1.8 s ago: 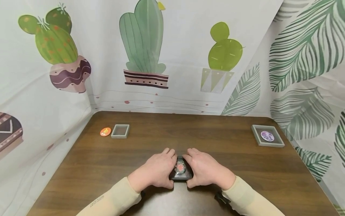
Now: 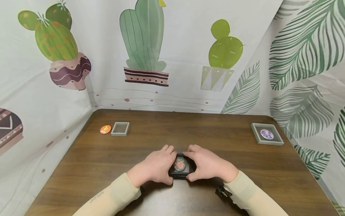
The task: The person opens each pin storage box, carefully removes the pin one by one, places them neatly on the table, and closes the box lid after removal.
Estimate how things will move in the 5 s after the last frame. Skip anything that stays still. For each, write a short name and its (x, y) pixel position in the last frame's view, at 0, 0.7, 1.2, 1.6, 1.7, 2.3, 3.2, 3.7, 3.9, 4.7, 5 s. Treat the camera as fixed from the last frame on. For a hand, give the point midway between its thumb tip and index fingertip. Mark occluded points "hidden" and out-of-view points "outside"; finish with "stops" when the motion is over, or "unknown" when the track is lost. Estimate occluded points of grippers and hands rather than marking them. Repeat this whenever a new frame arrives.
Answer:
left hand: (170, 167) (171, 166) (171, 166) (171, 165) (171, 165) (171, 163) (173, 160) stops
right hand: (182, 164) (182, 162) (182, 160) (183, 159) (183, 159) (184, 155) (185, 150) (185, 148) (185, 147) (185, 148) (182, 150)

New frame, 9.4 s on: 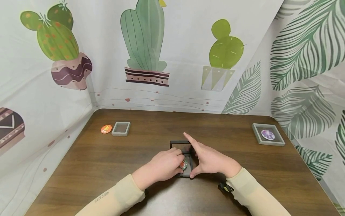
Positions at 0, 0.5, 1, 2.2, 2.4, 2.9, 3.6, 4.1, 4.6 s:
round green pin with red center: (181, 164) (181, 164) (181, 164) (178, 163) (178, 163) (174, 161) (163, 151) (153, 140) (146, 134)
left hand: (178, 167) (177, 167) (175, 166) (172, 165) (172, 164) (168, 164) (157, 154) (149, 142) (143, 136)

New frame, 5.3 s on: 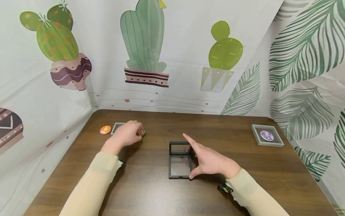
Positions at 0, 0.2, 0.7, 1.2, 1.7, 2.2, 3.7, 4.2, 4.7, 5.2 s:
left hand: (138, 133) (137, 132) (135, 132) (133, 132) (133, 132) (133, 132) (156, 128) (164, 135) (167, 137) (168, 140)

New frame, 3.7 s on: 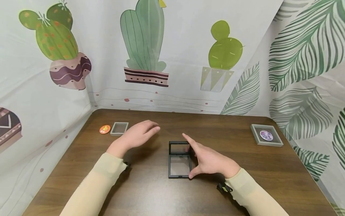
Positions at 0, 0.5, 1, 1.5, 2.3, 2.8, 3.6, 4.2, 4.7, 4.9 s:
left hand: (155, 127) (164, 135) (167, 137) (168, 140) (166, 144) (165, 146) (167, 149) (169, 156) (169, 159) (169, 161)

